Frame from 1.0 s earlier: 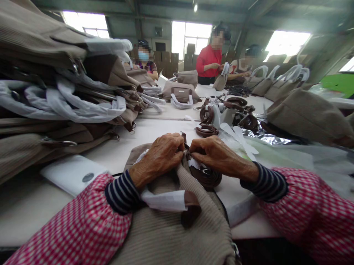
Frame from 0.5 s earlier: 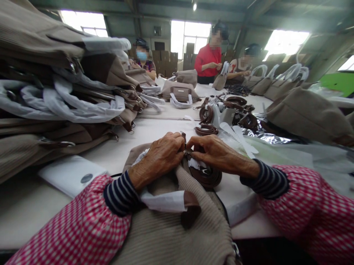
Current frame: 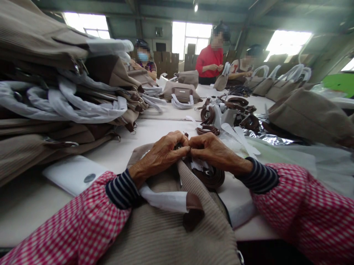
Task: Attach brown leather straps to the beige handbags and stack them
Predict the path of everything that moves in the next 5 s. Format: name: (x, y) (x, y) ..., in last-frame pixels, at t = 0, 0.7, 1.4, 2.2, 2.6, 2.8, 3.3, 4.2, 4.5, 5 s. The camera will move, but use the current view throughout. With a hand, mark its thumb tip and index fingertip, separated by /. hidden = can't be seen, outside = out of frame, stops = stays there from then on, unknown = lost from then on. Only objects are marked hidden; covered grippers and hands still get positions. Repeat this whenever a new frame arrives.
beige corduroy handbag: (176, 217) (175, 216) (173, 214) (173, 202) (173, 204) (174, 203) (173, 204) (175, 204) (176, 206) (180, 207)
coiled brown leather strap: (209, 174) (208, 173) (210, 172) (209, 173) (209, 174) (209, 173) (209, 174) (210, 174) (213, 174) (222, 181)
left hand: (191, 148)/(188, 151) (190, 153)/(193, 156) (192, 146)/(189, 150) (192, 141)/(190, 146) (191, 143)/(188, 149) (190, 143)/(187, 148) (189, 145)/(188, 149) (187, 146)/(186, 151) (190, 146)/(190, 145) (186, 145)/(192, 145)
right hand: (188, 152)/(192, 158) (194, 153)/(194, 157) (217, 137)/(220, 142) (193, 136)/(196, 143) (192, 138)/(194, 145) (191, 140)/(195, 147) (190, 140)/(196, 148) (187, 144)/(193, 152) (197, 145)/(198, 151) (219, 179)/(226, 188)

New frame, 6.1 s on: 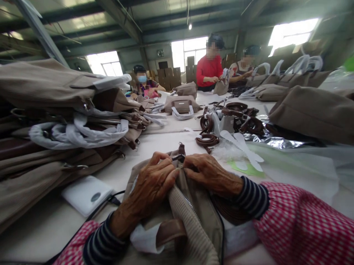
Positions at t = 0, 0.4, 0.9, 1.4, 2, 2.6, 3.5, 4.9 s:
beige corduroy handbag: (174, 221) (171, 233) (169, 244) (167, 247) (167, 237) (167, 243) (174, 237) (177, 239)
coiled brown leather strap: (231, 208) (231, 208) (231, 208) (231, 208) (231, 208) (229, 197) (226, 196) (199, 191)
left hand: (175, 171)/(172, 185) (178, 173)/(184, 176) (179, 177)/(180, 184) (179, 179)/(181, 187) (176, 177)/(173, 189) (176, 176)/(174, 187) (200, 176)/(179, 186) (192, 165)/(180, 181)
right hand: (185, 171)/(187, 174) (197, 199)/(202, 202) (197, 196)/(193, 197) (200, 189)/(198, 191) (187, 174)/(193, 176) (235, 208)/(225, 192) (233, 211)/(237, 208) (200, 208)/(198, 192)

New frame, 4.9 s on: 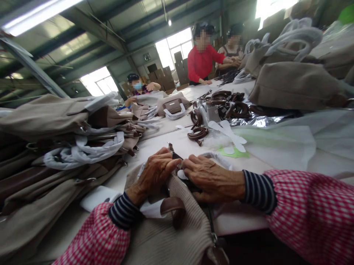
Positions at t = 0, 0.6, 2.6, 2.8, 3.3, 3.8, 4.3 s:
beige corduroy handbag: (169, 219) (165, 220) (169, 213) (168, 212) (171, 217) (169, 213) (168, 216)
left hand: (177, 159)/(169, 174) (178, 148)/(168, 166) (167, 154)/(168, 158) (165, 151)/(166, 157) (172, 151)/(173, 157) (176, 154)/(172, 154) (175, 148)/(173, 154)
right hand: (192, 194)/(189, 181) (173, 195)/(165, 184) unknown

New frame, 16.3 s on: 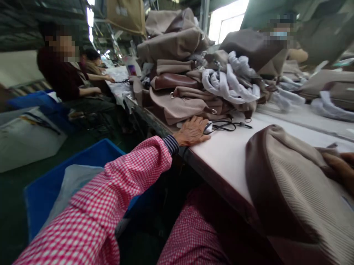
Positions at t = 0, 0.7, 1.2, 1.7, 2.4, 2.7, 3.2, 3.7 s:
beige corduroy handbag: hidden hidden (294, 205) (292, 201) (301, 216) (266, 182) (273, 178) (287, 192)
white power bank with black cable: (195, 127) (201, 126) (207, 125) (202, 122) stops
left hand: (210, 136)/(208, 122) (225, 134)/(213, 124) (211, 134)/(209, 122) (202, 127)/(206, 118) (327, 166)/(325, 141) (288, 154)/(289, 146) (341, 157)/(312, 155) (330, 148)/(306, 150)

